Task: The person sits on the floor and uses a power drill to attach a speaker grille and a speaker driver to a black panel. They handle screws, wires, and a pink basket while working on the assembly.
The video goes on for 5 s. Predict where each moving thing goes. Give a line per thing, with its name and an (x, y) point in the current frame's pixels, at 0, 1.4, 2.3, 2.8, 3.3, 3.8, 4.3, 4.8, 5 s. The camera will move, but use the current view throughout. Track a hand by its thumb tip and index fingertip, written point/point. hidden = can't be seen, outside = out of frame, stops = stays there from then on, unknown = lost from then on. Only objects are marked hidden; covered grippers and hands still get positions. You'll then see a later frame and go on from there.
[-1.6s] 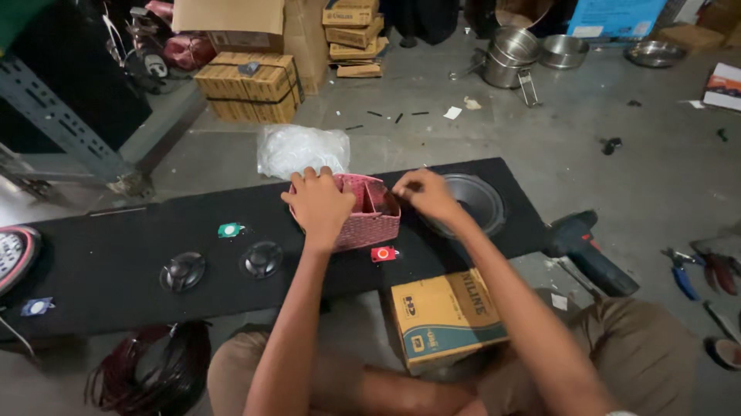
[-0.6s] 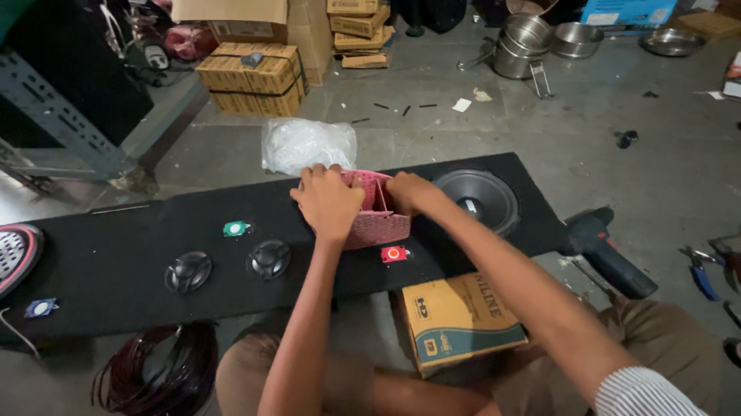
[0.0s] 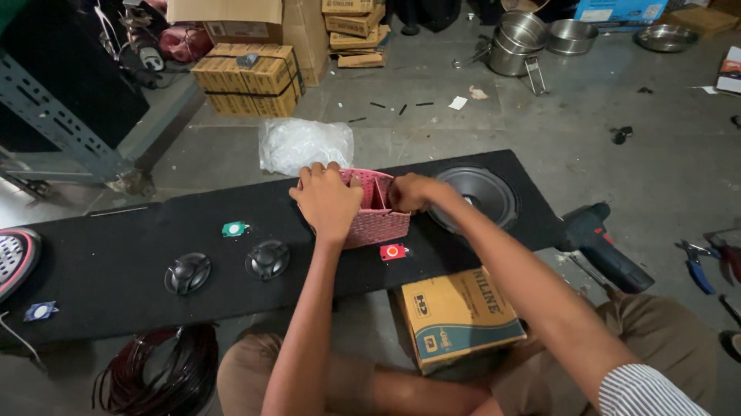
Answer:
pink plastic basket: (364, 209) (365, 209) (334, 191) stops
cordless power drill: (597, 240) (597, 240) (597, 240) (597, 240) (597, 240) (597, 240) (592, 231) (591, 226) (624, 194)
left hand: (353, 179)/(334, 173) (353, 178)/(334, 173) (414, 189)/(417, 176) (433, 215)/(442, 216) (440, 222)/(445, 222) (420, 208)/(417, 208) (429, 210)/(419, 212) stops
right hand: (402, 212)/(395, 211) (394, 187)/(390, 183) (425, 195)/(422, 194) (452, 222)/(446, 215) (453, 219)/(446, 215) (588, 227)/(597, 214) (572, 253)/(607, 219) (586, 225)/(593, 218) (607, 190)/(611, 189)

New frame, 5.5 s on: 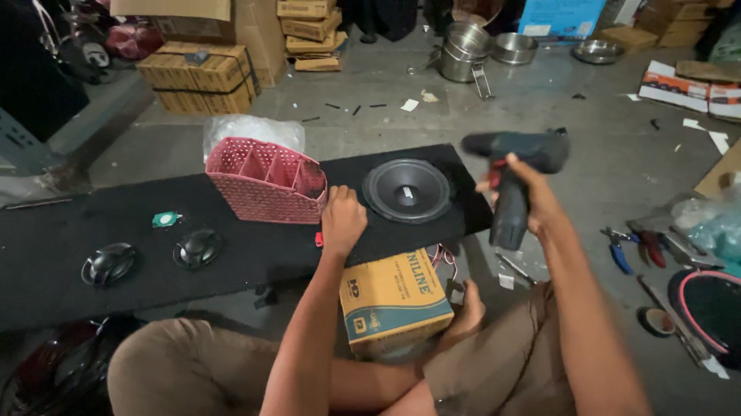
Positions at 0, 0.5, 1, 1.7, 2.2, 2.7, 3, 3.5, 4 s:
cordless power drill: (514, 173) (493, 201) (467, 197) (456, 191) (448, 192) (433, 188) (420, 172) (385, 159) (382, 152)
left hand: (357, 203)/(354, 200) (358, 198)/(353, 200) (370, 199)/(358, 193) (375, 205)/(381, 197) (373, 208)/(380, 202) (377, 212)/(381, 206) (371, 211)/(380, 203) (371, 210)/(382, 203) (368, 200)/(376, 193)
right hand: (510, 158)/(490, 167) (462, 188)/(458, 174) (453, 192)/(449, 178) (454, 191)/(447, 191) (449, 194)/(443, 187) (436, 198)/(432, 173) (424, 187)/(418, 167) (411, 179)/(411, 172) (402, 175)/(418, 177)

